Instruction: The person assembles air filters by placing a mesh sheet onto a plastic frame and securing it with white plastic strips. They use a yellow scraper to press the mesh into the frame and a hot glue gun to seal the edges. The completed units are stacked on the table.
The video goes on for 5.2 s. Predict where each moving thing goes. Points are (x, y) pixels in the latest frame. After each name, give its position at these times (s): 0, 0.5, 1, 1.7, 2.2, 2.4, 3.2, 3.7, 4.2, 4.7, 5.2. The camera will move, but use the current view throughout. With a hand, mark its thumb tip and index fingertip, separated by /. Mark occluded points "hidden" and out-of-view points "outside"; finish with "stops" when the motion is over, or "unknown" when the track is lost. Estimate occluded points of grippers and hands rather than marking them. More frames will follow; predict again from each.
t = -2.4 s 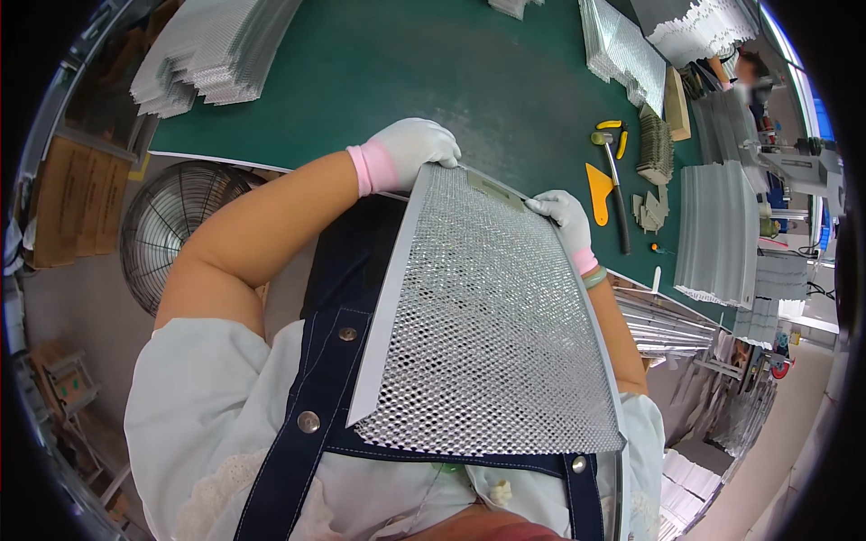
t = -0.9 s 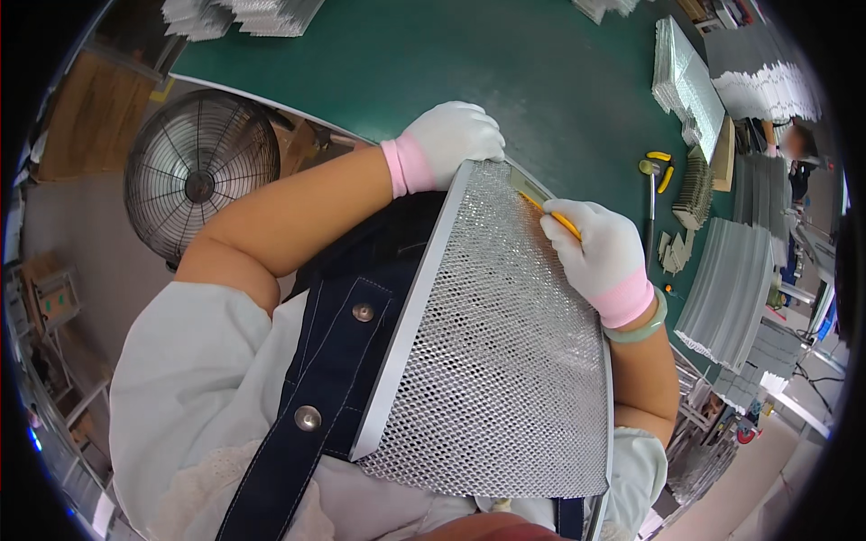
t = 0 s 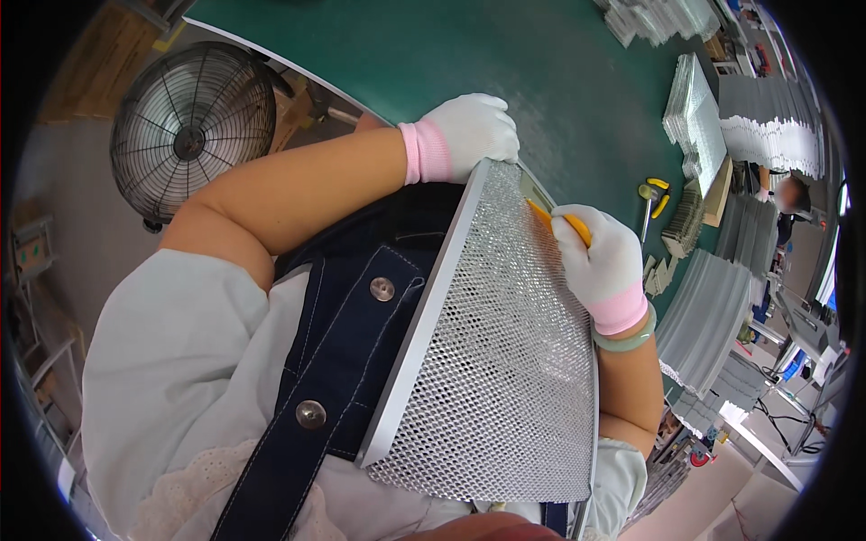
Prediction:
framed metal mesh filter: (494, 345) (502, 349) (492, 345) (493, 345) (493, 340) (493, 337) (510, 330) (678, 183) (711, 191) (715, 193) (715, 180)
yellow scraper: (560, 222) (569, 225) (545, 232) (557, 231) (558, 197) (555, 195) (619, 233) stops
left hand: (500, 171)/(494, 164) (502, 171)/(496, 164) (498, 170)/(495, 163) (497, 170)/(497, 163) (497, 170)/(497, 162) (498, 169)/(492, 160) (499, 169)/(502, 157) (517, 157)/(521, 139) (752, 104)/(751, 86) (743, 97)/(742, 83) (760, 101)/(763, 91)
right hand: (559, 226)/(560, 214) (569, 225)/(570, 216) (534, 236)/(538, 230) (547, 233)/(554, 231) (546, 180)/(551, 178) (539, 195)/(545, 184) (567, 246)/(572, 230) (565, 234)/(570, 218) (774, 263)/(781, 240) (768, 252)/(810, 238) (778, 231)/(789, 221)

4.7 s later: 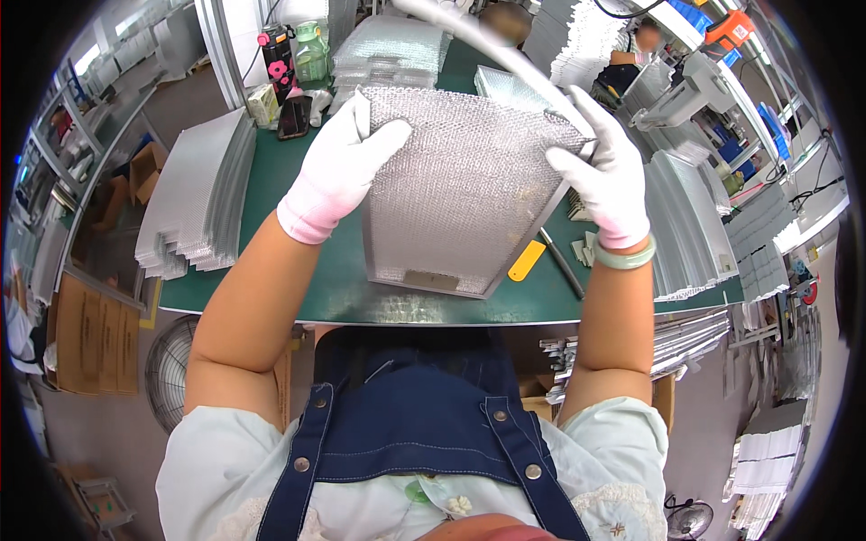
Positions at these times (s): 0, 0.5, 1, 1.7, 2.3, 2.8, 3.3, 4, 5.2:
framed metal mesh filter: (460, 192) (452, 186) (465, 279) (472, 277) (471, 282) (459, 298) (548, 232) (457, 172) (427, 221)
black-handled mallet: (558, 257) (558, 257) (558, 257) (558, 257) (558, 257) (558, 257) (558, 257) (543, 235) (579, 286)
left hand: (403, 126)/(406, 111) (405, 116)/(417, 93) (440, 212)/(446, 196) (449, 205)/(432, 174) (447, 219)/(437, 183) (436, 240)/(426, 195) (526, 196)/(542, 131) (533, 270)/(522, 238) (470, 324)/(447, 287)
right hand: (550, 156)/(572, 89) (535, 136)/(543, 114) (535, 222)/(523, 192) (537, 230)/(529, 207) (528, 229)/(523, 203) (467, 226)/(472, 204) (614, 196)/(613, 171) (549, 253)/(560, 247) (637, 183)/(641, 169)

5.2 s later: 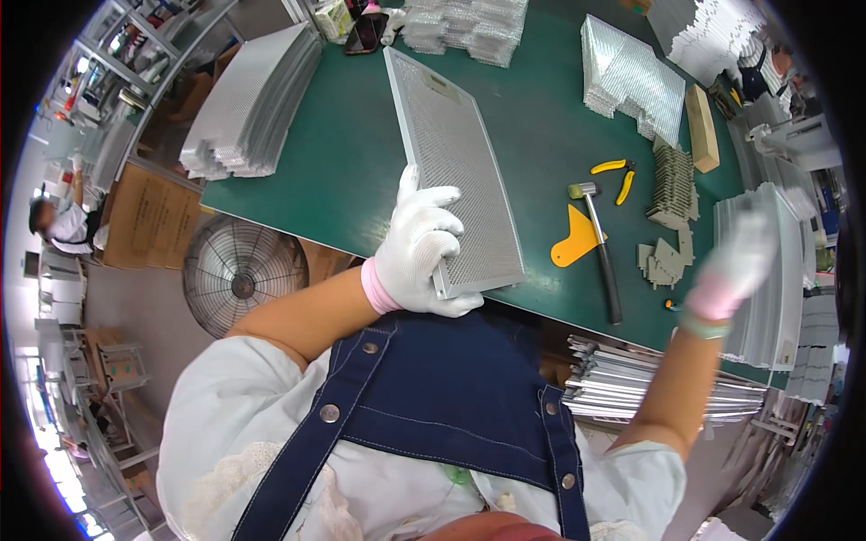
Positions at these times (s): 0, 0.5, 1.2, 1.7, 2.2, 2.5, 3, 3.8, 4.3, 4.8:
framed metal mesh filter: (457, 169) (502, 106) (513, 119) (523, 122) (530, 127) (535, 134) (438, 221) (550, 362) (573, 365) (560, 322)
orange power screwdriver with gray feeder: (798, 142) (805, 172) (810, 227) (729, 119) (766, 189) (735, 143) (760, 173) (692, 195) (682, 198) (753, 193)
left hand: (474, 302)/(453, 254) (552, 275)/(568, 233) (602, 260)/(608, 224) (619, 257)/(615, 210) (621, 259)/(613, 228) (610, 262)/(629, 227) (436, 145)/(417, 123) (484, 349)/(475, 332) (508, 338)/(504, 325) (564, 284)/(566, 264)

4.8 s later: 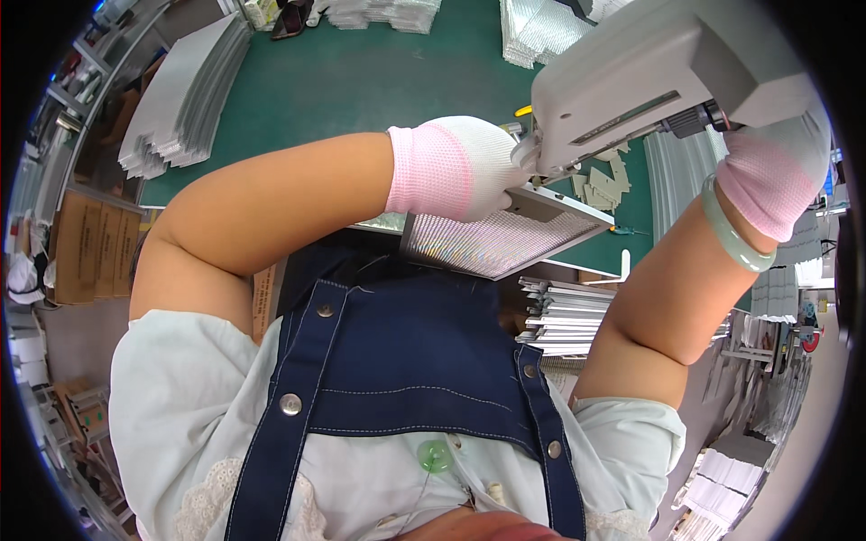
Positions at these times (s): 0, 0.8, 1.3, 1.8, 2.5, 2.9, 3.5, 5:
framed metal mesh filter: (503, 237) (506, 241) (504, 243) (502, 252) (523, 142) (648, 155) (752, 254) hidden
orange power screwdriver with gray feeder: (663, 81) (653, 62) (660, 66) (697, 128) (768, 132) stops
left hand: (499, 198)/(497, 182) (498, 202)/(501, 183) (506, 207)/(509, 192) (501, 222)/(507, 210) (432, 81)/(475, 47) (530, 291)/(594, 238) (359, 183)/(371, 141) (178, 131)/(173, 118)

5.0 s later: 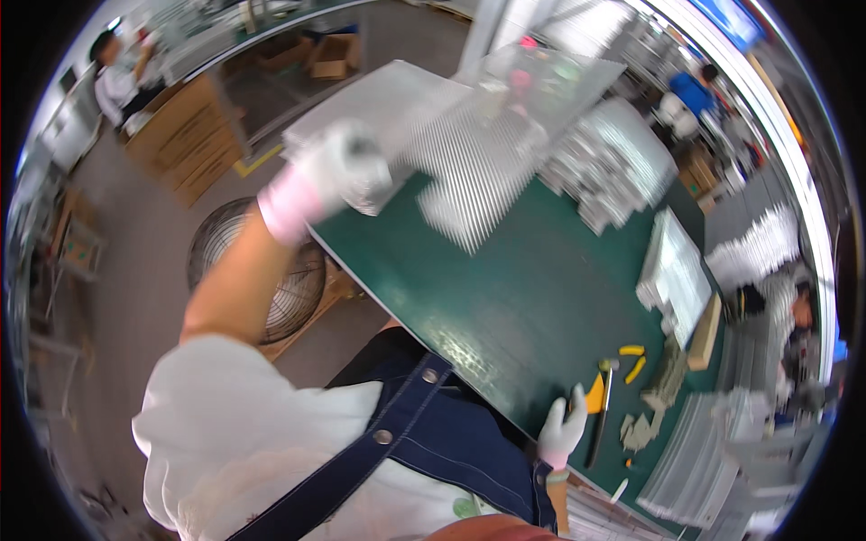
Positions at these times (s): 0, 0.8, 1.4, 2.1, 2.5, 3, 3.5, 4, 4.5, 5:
notched fine mesh sheet: (494, 142) (544, 313) (544, 313) hidden hidden hidden hidden hidden hidden hidden
notched shiny mesh sheet: hidden (629, 147) (683, 170) (530, 329) (532, 329) (537, 318) stops
notched shiny mesh sheet: hidden hidden hidden hidden hidden hidden hidden (679, 265) (675, 266) (698, 280)
left hand: (380, 188)/(377, 163) (604, 149)/(585, 122) (596, 106)/(600, 122) (497, 309)/(492, 287) (497, 313)/(489, 292) (499, 313)/(487, 295) (497, 308)/(521, 294) (519, 318)/(539, 291) (511, 313)/(531, 294) (568, 296)/(577, 273)
right hand: (557, 403)/(578, 387) (662, 179)/(668, 188) (684, 255)/(697, 240) (522, 390)/(550, 386) (522, 392)/(548, 388) (538, 383)/(564, 377) (536, 384)/(560, 363) (588, 332)/(588, 329) (687, 311)/(696, 327) (694, 356)/(693, 352)

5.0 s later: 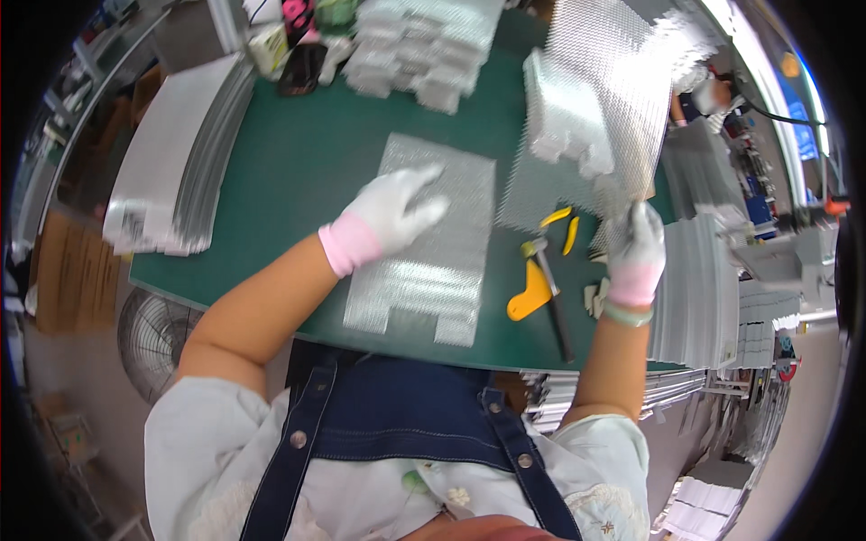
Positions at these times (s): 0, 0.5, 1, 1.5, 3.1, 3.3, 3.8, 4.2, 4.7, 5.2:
notched shiny mesh sheet: (595, 115) (420, 258) (419, 251) (420, 254) (404, 310) (414, 302) (408, 309) (409, 301) stops
gray-green plastic handle insert: hidden hidden hidden hidden (571, 307) (428, 388) (412, 362) (412, 364) (417, 360) (413, 353)
left hand: (427, 213)/(432, 176) (380, 283)/(353, 244) (389, 271)/(354, 248) (387, 268)/(354, 242) (366, 364)/(358, 361) (371, 339)/(381, 338) (372, 345)/(383, 346) (393, 364)/(391, 361) (389, 366)/(393, 360) (418, 318)/(440, 290)
right hand: (633, 204)/(630, 198) (471, 306)/(493, 300) (464, 297)/(488, 294) (465, 295)/(493, 284) (576, 316)/(575, 311) (441, 383)/(426, 379) (424, 365)/(416, 356) (435, 358)/(420, 353) (453, 354)/(435, 354) (410, 353)/(393, 364)

